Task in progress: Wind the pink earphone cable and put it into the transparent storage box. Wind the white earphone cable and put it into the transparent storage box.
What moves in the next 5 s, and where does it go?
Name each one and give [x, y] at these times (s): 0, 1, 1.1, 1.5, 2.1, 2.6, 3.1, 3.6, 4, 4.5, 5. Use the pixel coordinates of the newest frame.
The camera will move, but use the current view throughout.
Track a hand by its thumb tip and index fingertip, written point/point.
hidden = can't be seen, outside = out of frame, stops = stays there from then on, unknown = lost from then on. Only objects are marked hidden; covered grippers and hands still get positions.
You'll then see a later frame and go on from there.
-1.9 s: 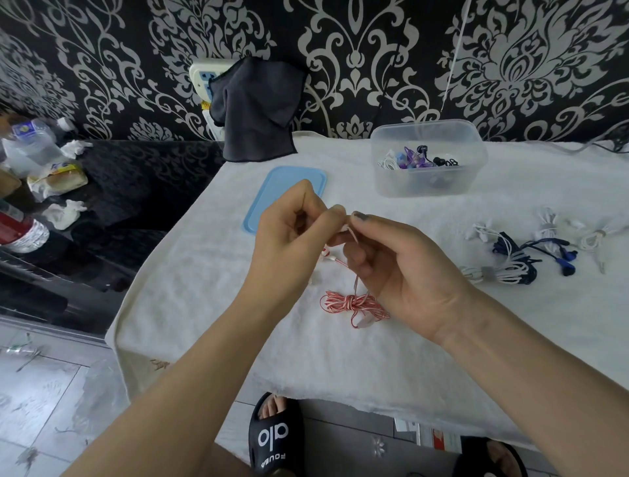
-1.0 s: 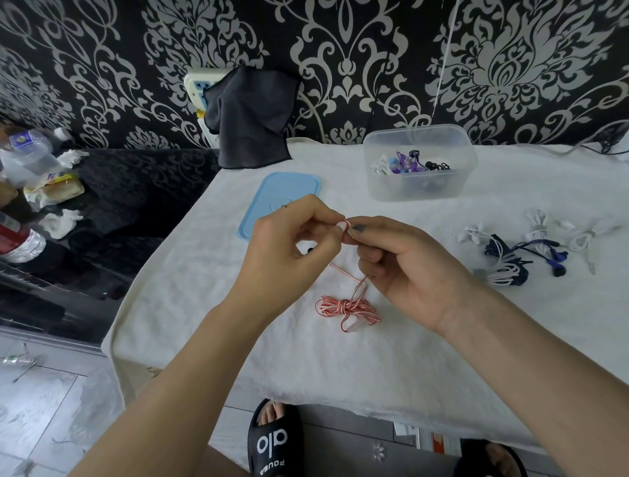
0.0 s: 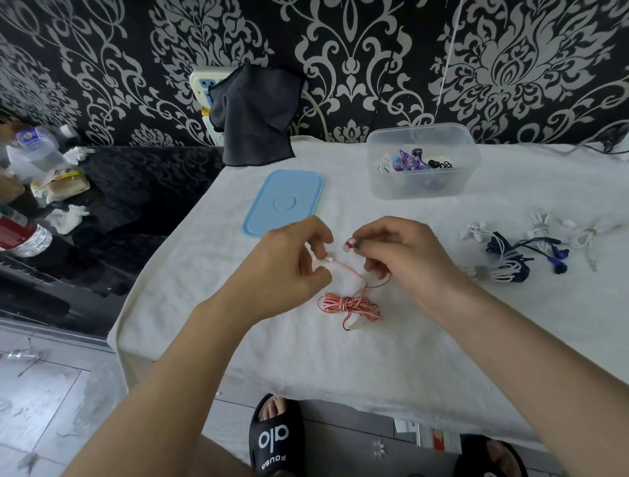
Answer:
pink earphones with coiled cable: [349, 305] [350, 286] [349, 286] [353, 284] [360, 277] [392, 208] [390, 160] [384, 160] stops
white earphones with coiled cable: [496, 270] [496, 270] [496, 270] [496, 270] [496, 270] [496, 270] [496, 270] [496, 270] [496, 270] [427, 231] [402, 226]
left hand: [325, 269]/[332, 244] [340, 296]/[345, 262] [342, 294]/[344, 251] [343, 292]/[339, 241] [343, 269]/[341, 265] [370, 186]/[376, 185] [366, 148]/[368, 139] [367, 155]/[364, 136] [400, 238]/[390, 218] [364, 249]/[380, 234] [357, 245]/[362, 260]
right hand: [358, 248]/[354, 242] [346, 303]/[353, 274] [345, 298]/[349, 283] [362, 281]/[354, 277] [348, 271]/[352, 261] [384, 200]/[376, 197] [386, 144]/[392, 145] [417, 136]/[403, 136] [468, 259]/[443, 249] [408, 225]/[391, 207] [401, 214]/[388, 186]

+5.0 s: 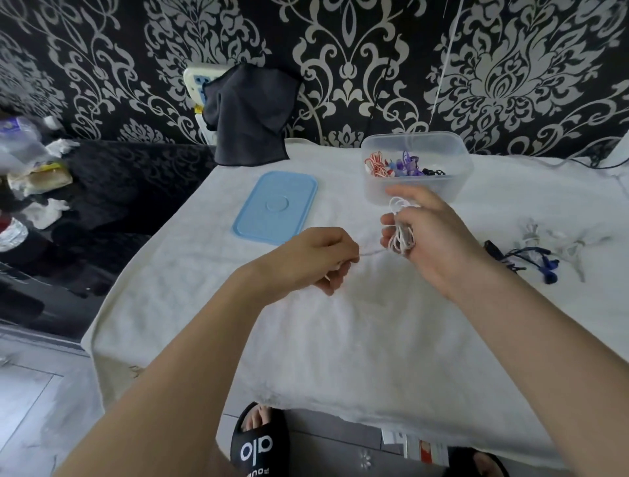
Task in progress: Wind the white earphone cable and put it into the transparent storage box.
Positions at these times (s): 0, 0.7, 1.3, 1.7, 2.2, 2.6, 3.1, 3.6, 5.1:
white earphones with coiled cable: [399, 230] [381, 256] [382, 243] [379, 242] [385, 236] [389, 235] [399, 240] [394, 250] [375, 252]
left hand: [351, 250]/[355, 265] [342, 237]/[342, 249] [295, 236]/[308, 238] [313, 266]/[319, 263] [332, 236]/[330, 231] [341, 229]/[346, 220] [350, 225]/[349, 218] [321, 223]/[323, 224] [283, 262]/[286, 262]
right hand: [396, 219]/[383, 191] [346, 248]/[341, 254] [357, 242]/[353, 235] [354, 239]/[346, 236] [348, 225]/[343, 226] [355, 228]/[349, 225] [361, 222]/[367, 218] [358, 231]/[350, 218] [346, 235]/[345, 239]

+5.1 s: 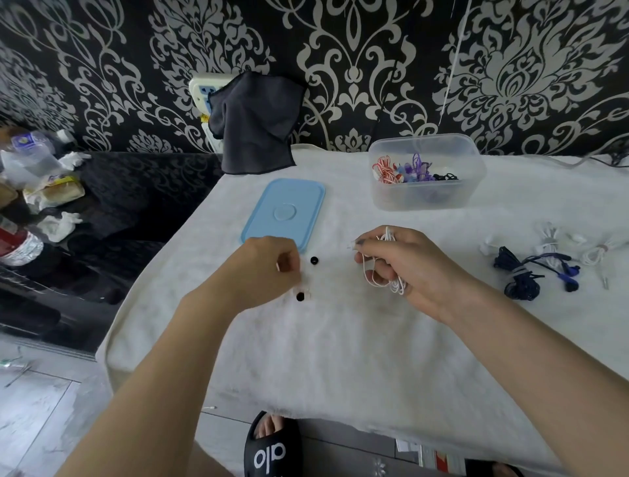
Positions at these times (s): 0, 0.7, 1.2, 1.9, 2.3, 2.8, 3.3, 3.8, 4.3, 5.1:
white earphones with coiled cable: [385, 266] [382, 272] [385, 270] [386, 257] [389, 253] [388, 253] [394, 263] [396, 268] [397, 261] [405, 224]
small white ear tip: hidden hidden hidden [340, 248] [339, 243] [343, 239] [348, 236] [352, 241] [361, 226] hidden
left hand: [292, 273]/[294, 273] [299, 295]/[297, 289] [297, 285]/[291, 280] [336, 251]/[332, 249] [329, 254]/[336, 244] [333, 250]/[341, 238] [344, 242]/[347, 233] [346, 253]/[347, 243] [350, 225]/[354, 232] [365, 185]/[373, 191]
right hand: [355, 245]/[354, 250] [349, 253]/[347, 252] [351, 252]/[350, 251] [352, 248]/[350, 246] [357, 240]/[354, 240] [359, 237]/[354, 239] [353, 236]/[361, 234] [356, 241]/[367, 239] [364, 227]/[369, 227] [380, 189]/[377, 188]

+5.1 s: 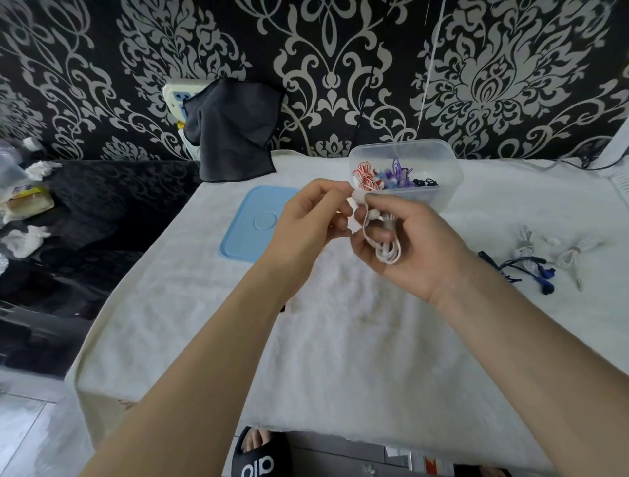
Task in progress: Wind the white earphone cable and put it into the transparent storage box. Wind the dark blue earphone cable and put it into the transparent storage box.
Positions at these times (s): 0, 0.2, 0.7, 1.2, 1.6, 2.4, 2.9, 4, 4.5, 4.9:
white earphones with coiled cable: [382, 235] [390, 178] [399, 236] [399, 234] [383, 168] [387, 180] stops
dark blue earphones with coiled cable: [509, 269] [509, 269] [509, 269] [509, 269] [509, 269] [509, 269] [509, 269] [389, 233] [359, 284] [359, 323]
left hand: [343, 195]/[351, 201] [331, 178]/[343, 180] [352, 195]/[373, 199] [362, 196]/[372, 193] [346, 189]/[351, 185] [386, 233]/[384, 219] [399, 266]/[395, 251] [361, 261]/[374, 279] [340, 260]/[332, 296] [331, 269]/[331, 285]
right hand: [358, 199]/[354, 199] [359, 151]/[361, 156] [372, 202]/[367, 196] [372, 201]/[369, 194] [372, 152]/[378, 151] [453, 167]/[439, 157] [471, 255]/[460, 239] [380, 228]/[376, 220] [354, 267]/[323, 235] [342, 286]/[326, 251]

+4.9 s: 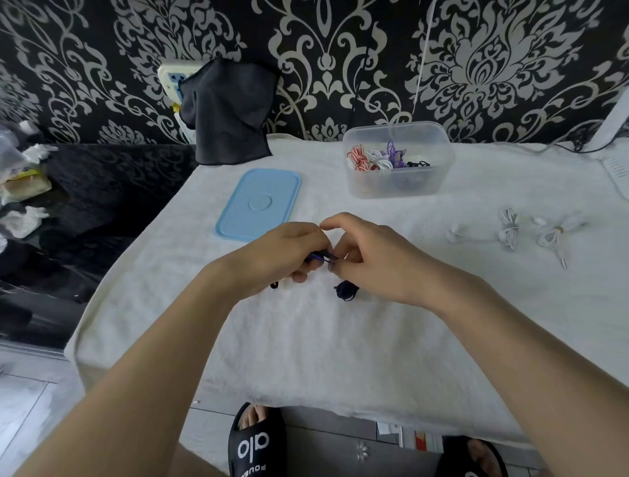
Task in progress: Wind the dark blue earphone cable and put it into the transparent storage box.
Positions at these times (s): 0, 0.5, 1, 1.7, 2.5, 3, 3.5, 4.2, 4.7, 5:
small black ear tip: [274, 285] [274, 285] [274, 285] [274, 285] [275, 285] [276, 285] [295, 265] [327, 231] [327, 225] [328, 222]
left hand: [323, 245]/[323, 260] [311, 239]/[324, 253] [324, 257]/[332, 264] [322, 240]/[328, 243] [296, 288]/[310, 289] [274, 287]/[269, 285] [269, 270]/[263, 270] [318, 238]/[322, 232] [319, 236]/[322, 226] [320, 236]/[325, 226]
right hand: [333, 261]/[318, 228] [332, 247]/[331, 251] [341, 237]/[337, 233] [342, 249]/[335, 234] [339, 243]/[323, 241] [333, 254]/[319, 255] [333, 251]/[321, 254] [345, 227]/[335, 220] stops

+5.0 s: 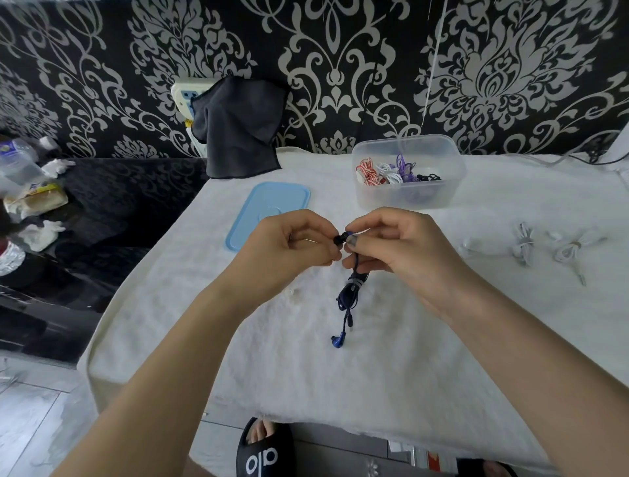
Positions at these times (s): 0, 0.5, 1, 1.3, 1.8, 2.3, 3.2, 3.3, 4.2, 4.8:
dark blue earphones with coiled cable: [350, 290] [348, 288] [348, 287] [352, 290] [345, 297] [347, 294] [342, 293] [338, 292] [352, 287] [358, 262]
small black ear tip: [338, 240] [340, 234] [343, 235] [342, 235] [338, 241] [340, 237] [336, 235] [335, 234] [345, 229] [375, 205]
left hand: [329, 253]/[334, 243] [332, 243]/[338, 237] [341, 238]/[337, 237] [333, 241]/[334, 239] [335, 244]/[328, 243] [333, 242]/[327, 242] [336, 244]/[328, 239] [335, 244]/[328, 240] [335, 243]/[333, 229] [369, 302]/[362, 269]
right hand: [352, 242]/[349, 234] [351, 240]/[348, 239] [352, 241]/[348, 240] [352, 243]/[350, 240] [347, 249]/[344, 247] [349, 245]/[344, 245] [347, 243]/[333, 240] [349, 244]/[335, 239] [356, 239]/[343, 228] [372, 219]/[372, 203]

